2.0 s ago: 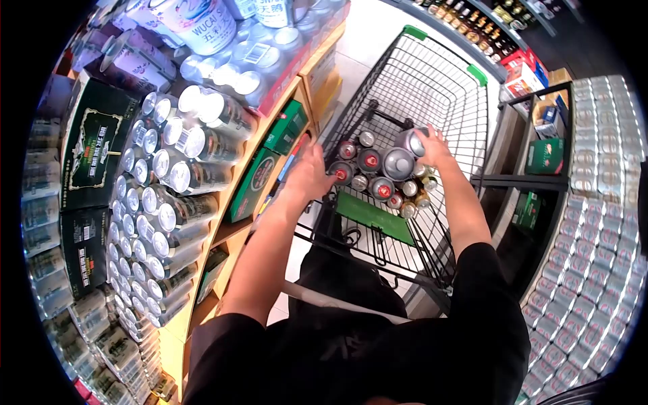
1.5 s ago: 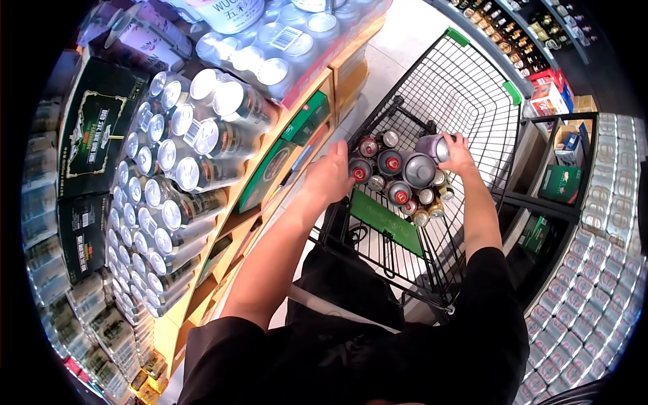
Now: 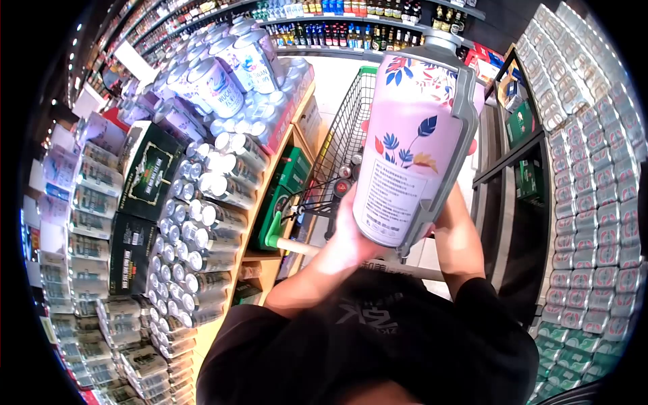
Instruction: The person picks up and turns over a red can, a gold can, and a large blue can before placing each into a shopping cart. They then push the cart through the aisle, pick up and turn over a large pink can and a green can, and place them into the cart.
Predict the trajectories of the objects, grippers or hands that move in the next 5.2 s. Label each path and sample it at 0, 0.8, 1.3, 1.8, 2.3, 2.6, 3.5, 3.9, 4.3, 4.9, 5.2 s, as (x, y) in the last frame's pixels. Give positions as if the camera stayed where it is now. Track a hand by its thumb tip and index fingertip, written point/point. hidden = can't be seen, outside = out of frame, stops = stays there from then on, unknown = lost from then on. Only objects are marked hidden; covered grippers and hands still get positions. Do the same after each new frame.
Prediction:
shopping cart with green trim: (349, 162) (349, 162) (349, 162) (349, 162) (349, 162) (349, 162) (349, 162) (349, 162) (349, 162) (398, 111) (406, 95)
large pink can: (415, 142) (410, 159) (401, 145) (370, 143) (337, 111) (302, 76) (256, 81) (248, 81) (263, 58) stops
left hand: (365, 174)/(411, 170) (368, 195)/(419, 199) (340, 175)/(377, 162) (332, 178)/(367, 160) (281, 137)/(309, 115) (249, 101)/(270, 89) (229, 92)/(239, 102) (226, 99)/(239, 94) (242, 100)/(246, 104) (344, 121)/(339, 108) (349, 107)/(350, 103)
right hand: (488, 144)/(419, 96) (466, 145)/(414, 114) (484, 139)/(431, 93) (371, 107)/(387, 57) (314, 125)/(320, 55) (259, 95)/(274, 36) (221, 86)/(232, 54) (219, 87)/(228, 50) (402, 129)/(415, 109) (461, 168)/(474, 168) (471, 139)/(483, 142)

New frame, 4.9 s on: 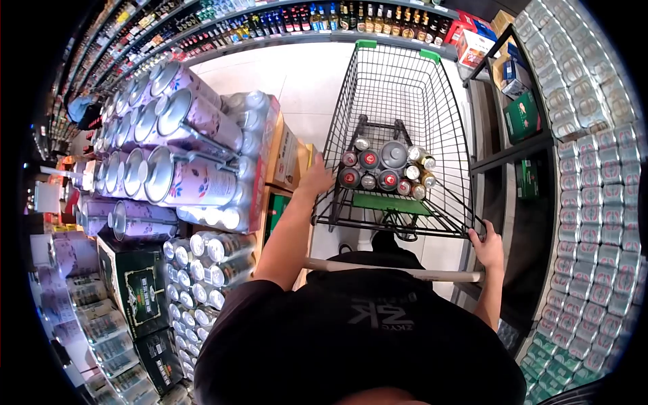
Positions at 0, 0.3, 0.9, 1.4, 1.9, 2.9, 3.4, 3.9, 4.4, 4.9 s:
shopping cart with green trim: (393, 147) (403, 116) (383, 79) (339, 45) (319, 29) (322, 16) (354, 11) (382, 14) (404, 30) (420, 57)
left hand: (328, 172)/(319, 153) (330, 147)/(330, 140) (328, 122)/(326, 117) (299, 89)/(301, 93) (294, 77)/(294, 80) (332, 52)/(320, 56) (382, 49)/(376, 51) (427, 55)/(424, 59) (455, 69)/(454, 74) (467, 95)/(466, 100)
right hand: (471, 231)/(484, 224) (482, 186)/(495, 183) (471, 110)/(479, 106) (423, 46)/(431, 45) (393, 12)/(394, 10) outside outside outside outside (389, 7)/(377, 9)

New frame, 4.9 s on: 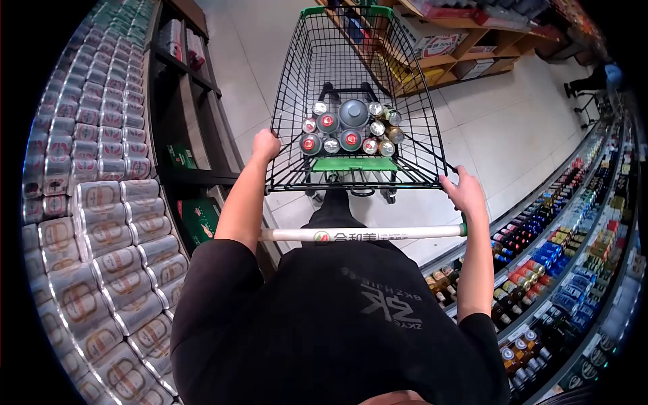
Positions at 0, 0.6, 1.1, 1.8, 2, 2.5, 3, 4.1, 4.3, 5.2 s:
shopping cart with green trim: (349, 106) (322, 65) (306, 41) (289, 4) outside outside outside outside outside outside
green and cream beer can: (392, 117) (392, 117) (392, 117) (392, 117) (392, 117) (392, 117) (392, 117) (392, 117) (392, 117) outside
left hand: (274, 139)/(274, 139) (252, 93)/(253, 91) (247, 61)/(243, 63) (241, 15)/(233, 26) (236, 14)/(231, 20) outside outside outside outside outside
right hand: (442, 177)/(455, 175) (404, 81)/(416, 81) (386, 29)/(392, 35) outside outside outside outside outside outside outside

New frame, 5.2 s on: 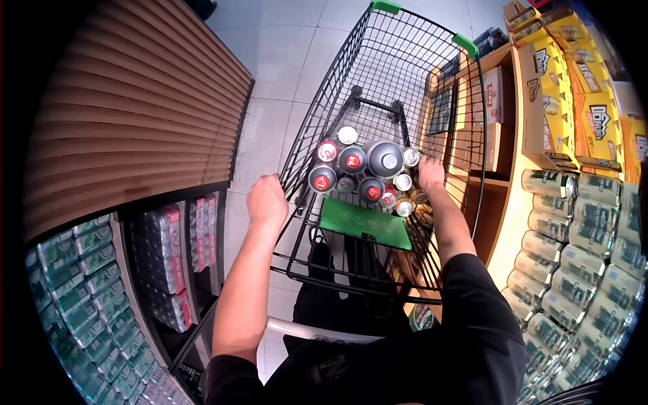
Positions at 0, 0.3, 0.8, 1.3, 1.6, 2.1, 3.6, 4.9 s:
shopping cart with green trim: (385, 152) (386, 148) (377, 132) (377, 132) (377, 132) (377, 132) (377, 132) (377, 79)
green and cream beer can: (423, 170) (438, 162) (472, 278) (469, 343) (451, 352) (456, 335) (548, 212) (547, 205)
left hand: (271, 189)/(276, 189) (271, 185)/(276, 188) (423, 355)/(448, 313) outside/(423, 403) outside/(434, 392) outside/(429, 383) (545, 247)/(554, 209) (286, 92)/(268, 71)
right hand: (423, 169)/(426, 159) (434, 179)/(451, 158) (533, 322)/(547, 275) (548, 391)/(497, 378) outside/(500, 396) (526, 381)/(497, 347) (547, 210)/(559, 214) (458, 190)/(456, 182)

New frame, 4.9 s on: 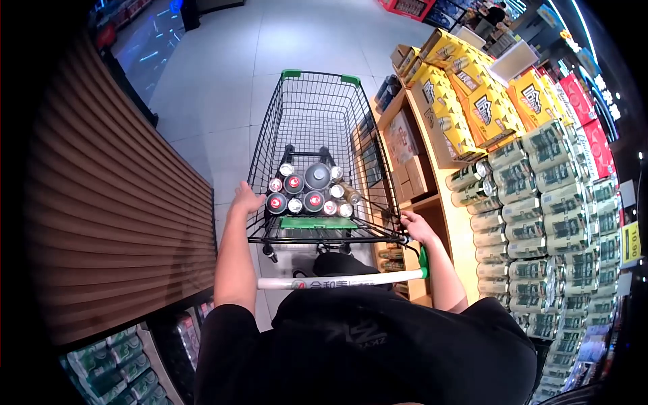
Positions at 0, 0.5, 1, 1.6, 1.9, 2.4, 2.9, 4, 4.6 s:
shopping cart with green trim: (317, 164) (315, 134) (315, 98) (319, 71) (326, 63) (337, 54) (342, 47) (358, 42) (358, 42)
gold beer can: (350, 194) (350, 194) (350, 194) (350, 194) (350, 194) (350, 194) (356, 71) (363, 2) (368, 4)
left hand: (264, 198)/(243, 184) (263, 150)/(243, 137) (269, 101)/(257, 93) (279, 57)/(270, 52) (287, 45)/(279, 40) (302, 29)/(296, 26) (313, 21)/(308, 18) outside outside
right hand: (400, 218)/(397, 214) (389, 177)/(390, 172) (379, 120)/(381, 120) (366, 79)/(368, 78) (362, 67)/(368, 68) (355, 56)/(354, 55) (357, 66)/(358, 65) outside outside

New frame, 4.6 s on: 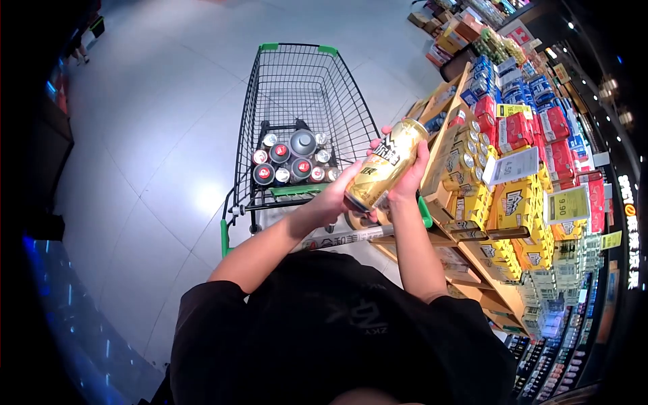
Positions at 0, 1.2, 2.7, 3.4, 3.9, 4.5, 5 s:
shopping cart with green trim: (299, 132) (299, 132) (299, 132) (302, 134) (318, 128) (345, 112) (355, 98)
gold beer can: (387, 165) (393, 216) (459, 193) stops
red beer can: (317, 174) (317, 174) (317, 174) (317, 174) (317, 174) (317, 174) (361, 122)
left hand: (357, 166)/(382, 175) (399, 203)/(399, 201) (427, 180)/(438, 162) (236, 178)/(233, 175) (238, 152)/(238, 150) (278, 103)/(276, 101) (309, 69)/(303, 70)
right hand: (424, 140)/(398, 122) (426, 219)/(440, 200) (430, 200)/(446, 183) (385, 188)/(393, 195) (385, 190)/(391, 198) (402, 157)/(409, 162) (365, 117)/(364, 112)

